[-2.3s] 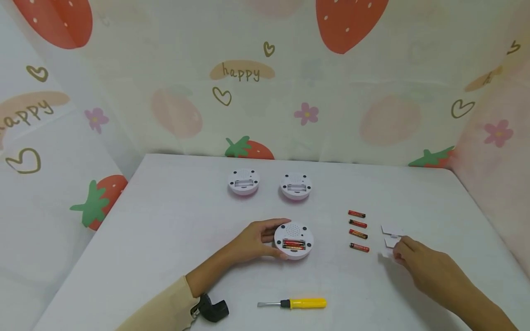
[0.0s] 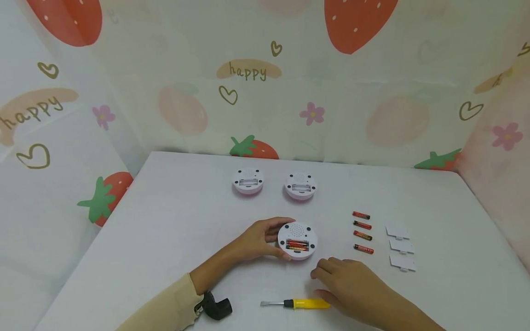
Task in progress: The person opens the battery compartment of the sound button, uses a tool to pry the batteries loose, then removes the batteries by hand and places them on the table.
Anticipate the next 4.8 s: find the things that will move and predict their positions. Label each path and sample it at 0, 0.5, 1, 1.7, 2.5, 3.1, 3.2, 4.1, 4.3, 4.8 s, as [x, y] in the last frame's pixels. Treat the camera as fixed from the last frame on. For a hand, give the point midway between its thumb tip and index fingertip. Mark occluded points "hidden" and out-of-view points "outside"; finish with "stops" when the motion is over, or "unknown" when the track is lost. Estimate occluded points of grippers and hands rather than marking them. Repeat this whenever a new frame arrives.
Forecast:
yellow-handled screwdriver: [298, 303] [297, 303] [295, 301] [300, 277] [330, 235] [332, 231] [331, 232] [331, 231] [330, 232] [335, 230]
right hand: [308, 280] [289, 295] [291, 296] [294, 276] [323, 236] [325, 233] stops

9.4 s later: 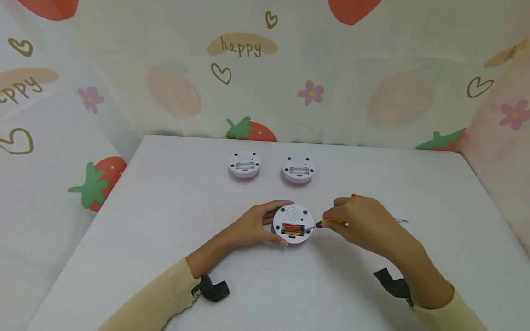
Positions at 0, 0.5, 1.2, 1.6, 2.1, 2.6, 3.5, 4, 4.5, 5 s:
yellow-handled screwdriver: [325, 222] [325, 223] [325, 225] [325, 225] [324, 224] [315, 229] [315, 227] [316, 226] [327, 222] [328, 218]

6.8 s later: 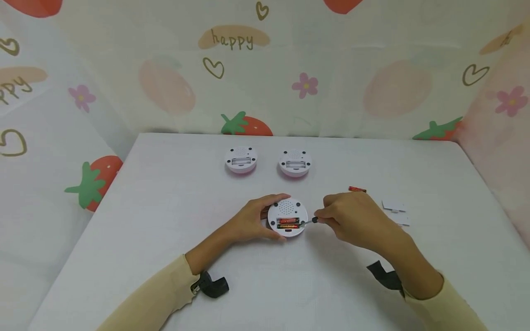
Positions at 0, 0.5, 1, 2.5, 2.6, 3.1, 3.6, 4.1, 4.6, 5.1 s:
yellow-handled screwdriver: [319, 219] [309, 218] [317, 218] [311, 216] [311, 216] [319, 217] [321, 220] [323, 219] [333, 221] [315, 254]
right hand: [313, 218] [311, 217] [311, 216] [312, 215] [312, 214] [313, 214] [314, 215] [316, 216] [325, 222] [306, 252]

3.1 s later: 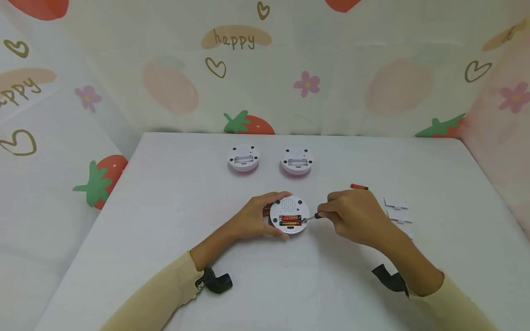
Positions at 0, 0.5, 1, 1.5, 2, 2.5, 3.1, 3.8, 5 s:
yellow-handled screwdriver: [320, 214] [323, 217] [324, 216] [335, 218] [316, 250] [298, 261] stops
right hand: [314, 212] [316, 213] [317, 213] [327, 219] [308, 249] [293, 259] [291, 260] [302, 214] [296, 217]

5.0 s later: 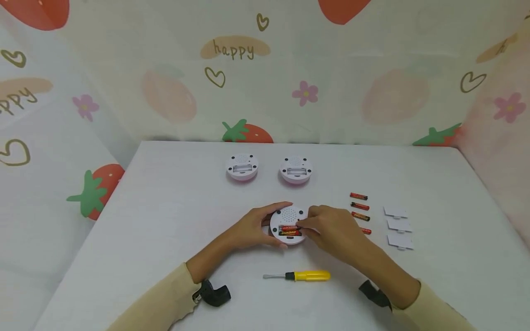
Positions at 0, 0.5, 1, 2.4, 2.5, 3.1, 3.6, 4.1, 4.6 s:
red battery: [289, 228] [289, 229] [289, 229] [327, 234] [332, 235] [358, 241] [361, 237] stops
right hand: [296, 226] [299, 228] [300, 229] [329, 235] [334, 235] [357, 241] stops

